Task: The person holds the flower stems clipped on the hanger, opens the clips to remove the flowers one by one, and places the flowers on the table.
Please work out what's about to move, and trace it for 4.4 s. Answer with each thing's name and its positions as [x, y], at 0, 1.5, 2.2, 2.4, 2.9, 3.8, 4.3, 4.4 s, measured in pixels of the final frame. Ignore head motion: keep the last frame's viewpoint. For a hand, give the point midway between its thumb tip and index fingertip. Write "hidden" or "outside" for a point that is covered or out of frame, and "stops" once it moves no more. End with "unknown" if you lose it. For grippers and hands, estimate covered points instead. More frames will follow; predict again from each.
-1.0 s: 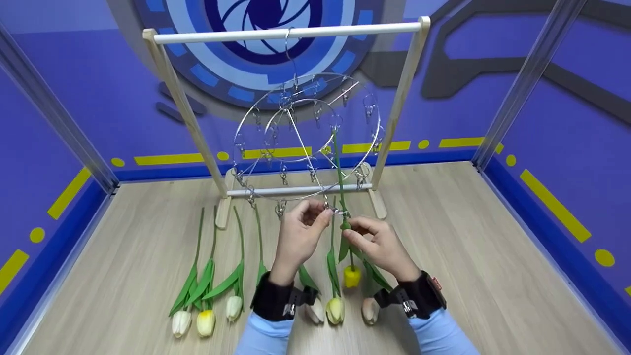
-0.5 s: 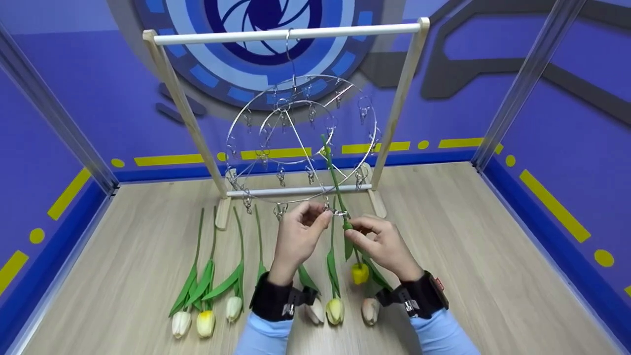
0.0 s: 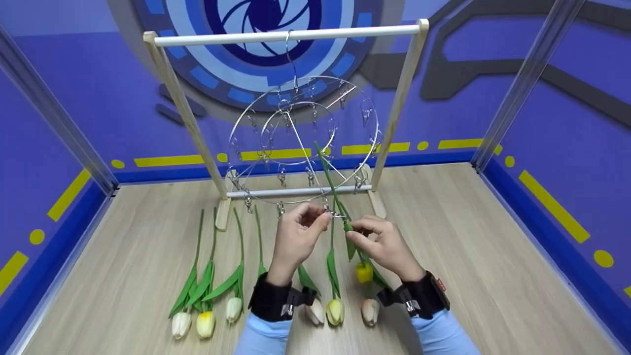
yellow tulip with green stem: [348, 225] [351, 226] [360, 225] [365, 224] [375, 226] [399, 227] [408, 234] [408, 236]
left hand: [333, 218] [330, 217] [328, 214] [328, 212] [331, 212] [304, 228] [285, 239] [283, 239]
right hand: [350, 234] [352, 235] [362, 233] [366, 232] [377, 234] [400, 236] [409, 239] [409, 240]

